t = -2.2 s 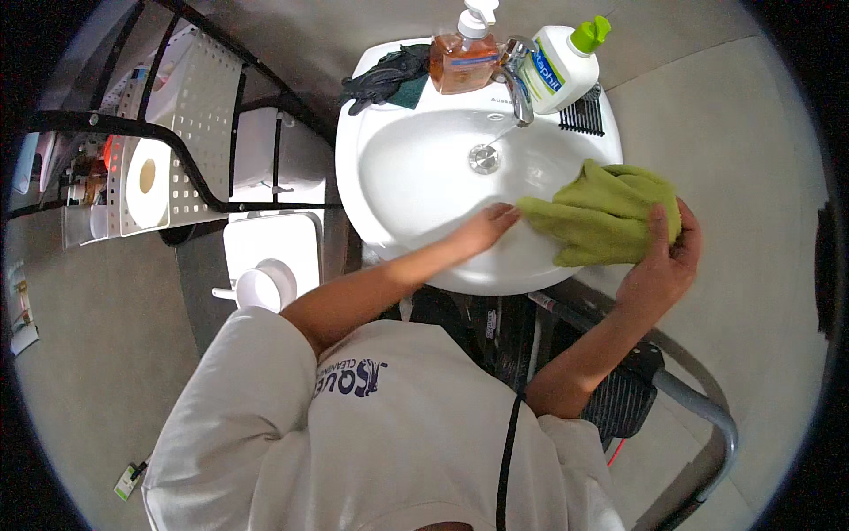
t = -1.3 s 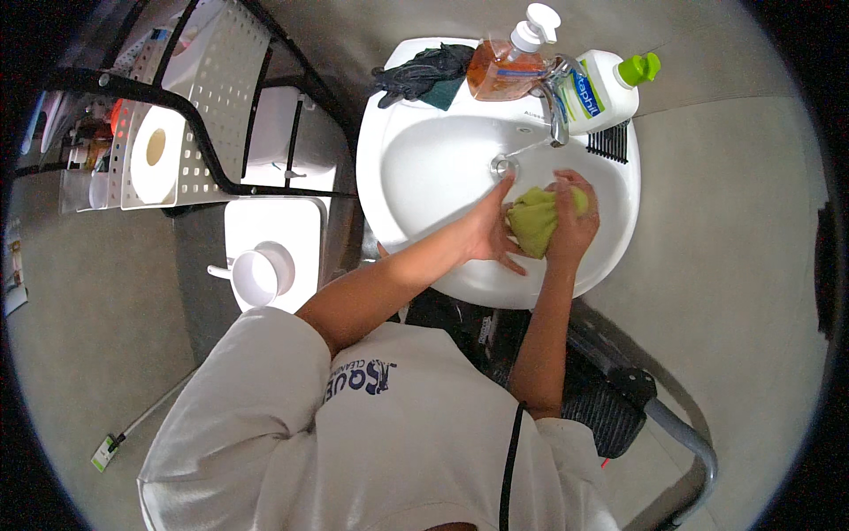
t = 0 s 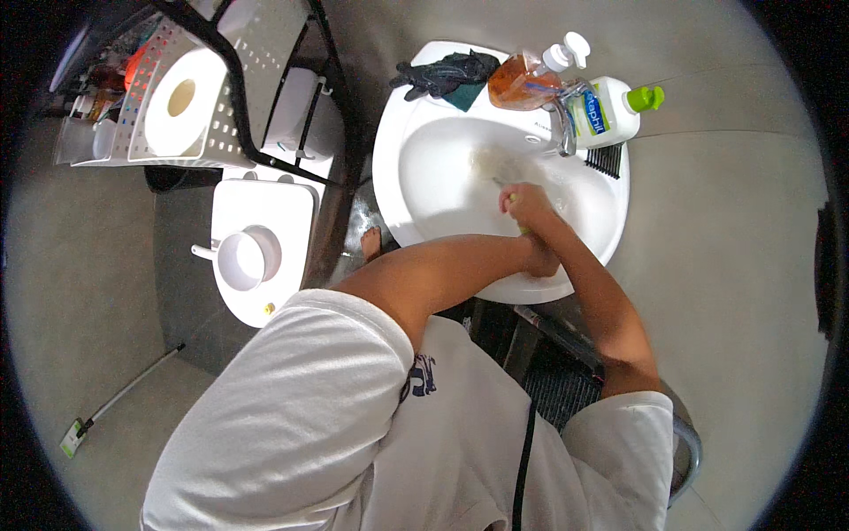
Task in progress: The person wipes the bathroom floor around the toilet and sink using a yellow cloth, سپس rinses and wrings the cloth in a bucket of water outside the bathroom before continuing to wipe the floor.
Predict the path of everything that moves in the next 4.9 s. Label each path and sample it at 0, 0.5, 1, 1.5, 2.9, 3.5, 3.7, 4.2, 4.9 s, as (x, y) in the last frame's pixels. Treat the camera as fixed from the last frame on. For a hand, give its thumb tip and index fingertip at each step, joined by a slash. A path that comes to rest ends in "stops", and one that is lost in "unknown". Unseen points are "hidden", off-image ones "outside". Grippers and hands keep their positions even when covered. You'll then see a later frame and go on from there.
yellow-green cloth: (515, 200) (485, 231) (278, 377) (340, 432) outside (327, 495) (332, 475) (330, 465) (329, 467)
left hand: (546, 263)/(547, 257) (477, 234)/(485, 239) (266, 377)/(251, 367) (338, 443)/(341, 443) (336, 527)/outside (334, 500)/(332, 499) (334, 473)/(335, 473) (323, 486)/(326, 484) (341, 475)/(338, 468)
right hand: (506, 204)/(506, 206) (591, 118)/(596, 89) (603, 104)/(605, 88) (201, 164)/(209, 140) outside (316, 487)/(317, 487) (324, 470)/(324, 474) (322, 446)/(321, 445) (330, 461)/(326, 461)

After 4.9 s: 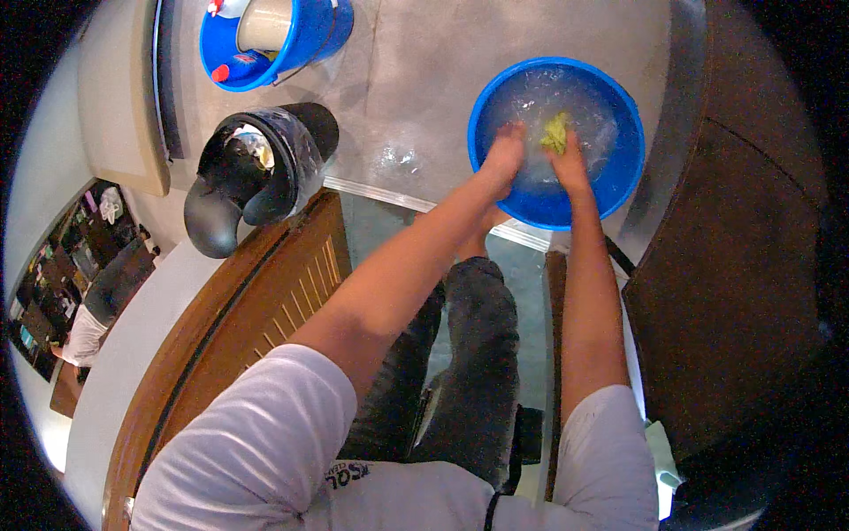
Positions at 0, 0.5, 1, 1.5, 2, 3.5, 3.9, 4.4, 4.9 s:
yellow-green cloth: (554, 133) (556, 194) (571, 171) (571, 179) (600, 211) (417, 503) (455, 497) (483, 518) outside
left hand: (518, 121)/(524, 126) (569, 149)/(576, 167) (539, 127)/(570, 134) (537, 132)/(569, 143) (598, 217)/(599, 211) (416, 469)/(451, 461) (465, 511)/(466, 493) (526, 516)/(525, 508) outside
right hand: (545, 150)/(563, 129) (553, 244)/(567, 228) (621, 151)/(581, 118) (609, 168)/(594, 159) (571, 170)/(551, 162) outside (470, 508)/(479, 487) outside/(462, 524) outside/(495, 520)

